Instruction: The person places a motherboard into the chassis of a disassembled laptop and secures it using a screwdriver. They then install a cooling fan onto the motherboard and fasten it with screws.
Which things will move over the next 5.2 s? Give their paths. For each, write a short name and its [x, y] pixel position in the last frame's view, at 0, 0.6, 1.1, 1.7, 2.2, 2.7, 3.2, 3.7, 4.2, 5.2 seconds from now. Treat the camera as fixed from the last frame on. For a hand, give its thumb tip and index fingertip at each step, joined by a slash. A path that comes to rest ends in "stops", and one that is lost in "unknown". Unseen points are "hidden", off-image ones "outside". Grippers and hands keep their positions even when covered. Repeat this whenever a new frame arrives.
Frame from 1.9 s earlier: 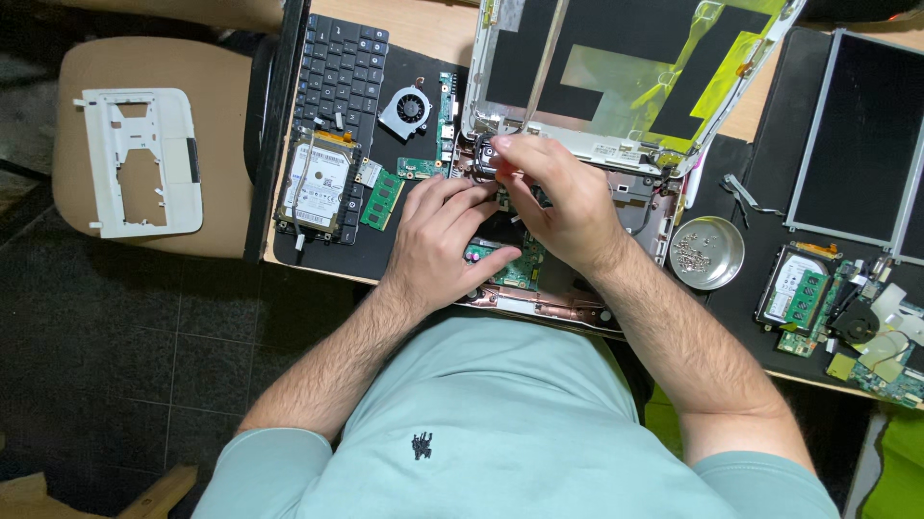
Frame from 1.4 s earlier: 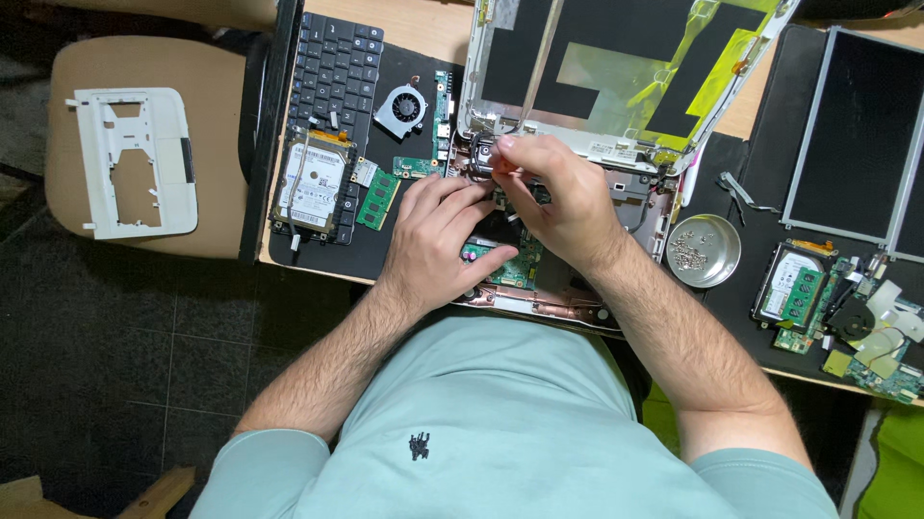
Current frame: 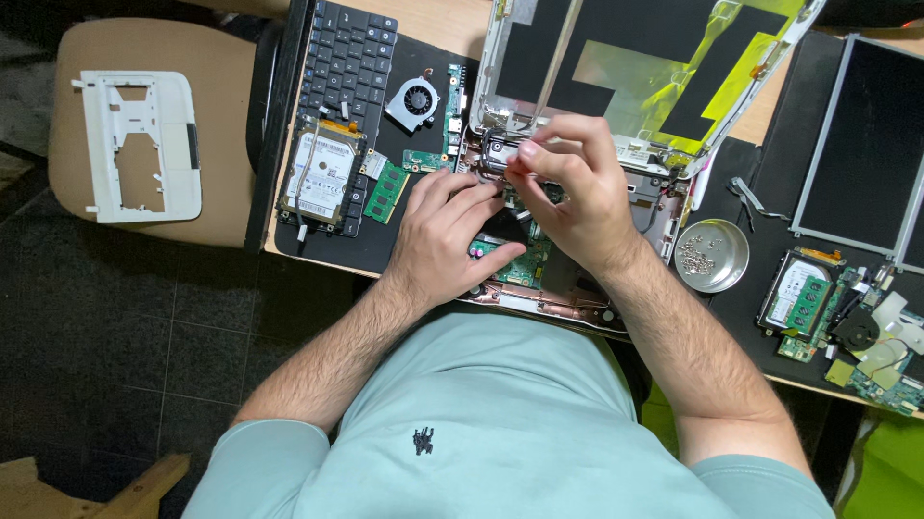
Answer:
orange-handled screwdriver: [517, 164] [517, 162] [519, 162] [522, 166] [648, 156] [645, 280] [631, 279] [663, 296] [660, 298] [526, 240]
small silver and black cooling fan: [414, 104] [414, 104] [414, 104] [414, 104] [414, 104] [414, 104] [414, 104] [414, 104] [419, 104] [472, 215]
left hand: [529, 247]/[505, 203] [529, 247]/[503, 203] [529, 247]/[505, 202] [529, 247]/[505, 203] [527, 250]/[505, 207] [518, 235]/[507, 201] [515, 253]/[510, 222] [445, 233]/[435, 238] [430, 132]/[409, 88] [458, 231]/[477, 199]
right hand: [519, 163]/[522, 141] [510, 167]/[519, 143] [510, 166]/[520, 152] [514, 167]/[527, 155] [622, 167]/[691, 108] [638, 288]/[649, 254] [626, 284]/[622, 253] [660, 304]/[670, 277] [643, 288]/[655, 273] [541, 230]/[523, 197]

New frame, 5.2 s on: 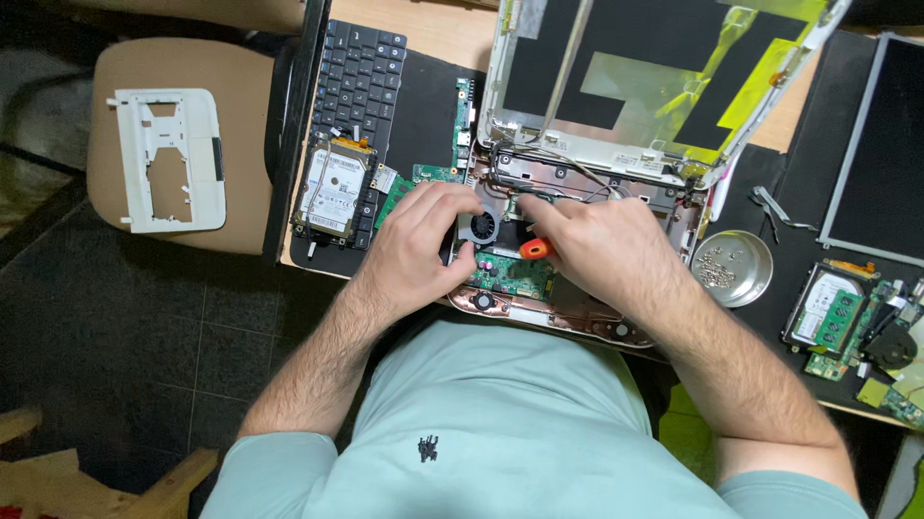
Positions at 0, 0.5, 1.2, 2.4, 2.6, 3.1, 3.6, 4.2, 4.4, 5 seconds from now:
orange-handled screwdriver: [536, 249] [548, 241] [544, 239] [522, 222] [525, 222] [525, 225] [527, 233] [749, 308] [815, 298] [808, 282]
small silver and black cooling fan: [479, 225] [492, 212] [491, 201] [488, 199] [487, 199] [490, 198] [501, 199] [492, 194] stops
left hand: [466, 241]/[484, 210] [472, 232]/[496, 196] [467, 219]/[494, 200] [461, 205]/[473, 195] [461, 205]/[471, 196] [506, 237]/[507, 212] [519, 242]/[515, 215] [522, 262]/[514, 244] [520, 262]/[510, 244] [478, 224]/[486, 221]
right hand: [551, 239]/[532, 206] [560, 243]/[557, 213] [553, 242]/[542, 204] [523, 227]/[525, 200] [527, 226]/[527, 198] [526, 224]/[528, 199] [525, 245]/[533, 210] [716, 300]/[737, 282] [794, 281]/[856, 280] [792, 266]/[839, 268]

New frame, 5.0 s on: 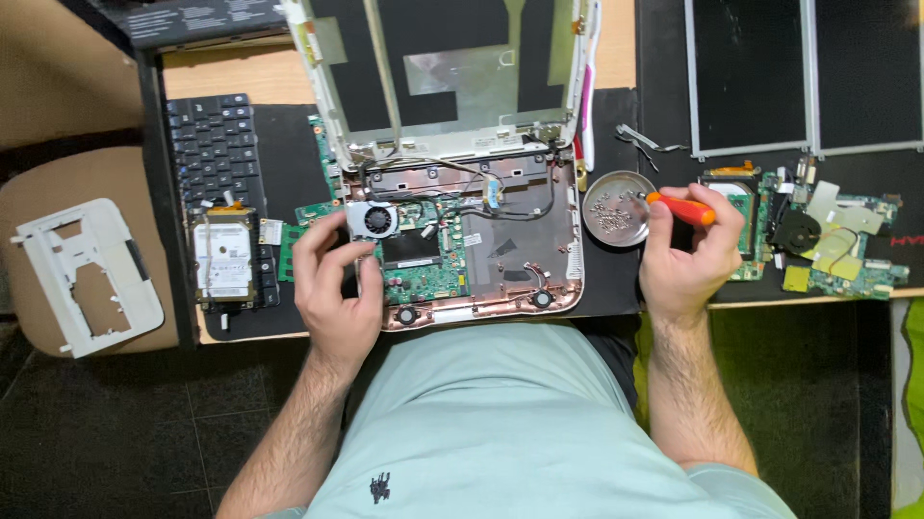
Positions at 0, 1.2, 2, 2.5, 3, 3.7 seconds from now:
orange-handled screwdriver: [676, 208] [534, 219] [533, 206] [447, 189] [452, 189] [445, 199]
small silver and black cooling fan: [372, 221] [385, 249] stops
open white laptop chassis with motherboard: [455, 183] [472, 202] [478, 195] [477, 199] [466, 200] [466, 200]
left hand: [366, 254]/[369, 249] [382, 287]/[370, 270] [461, 350]/[420, 255] [405, 256]/[389, 234] [398, 246]/[388, 231] [401, 243]/[395, 239]
right hand: [658, 197]/[695, 187] [518, 221]/[547, 194] [521, 211]/[546, 178] [440, 196]/[448, 158] [448, 196]/[453, 151] [439, 209]/[443, 167]

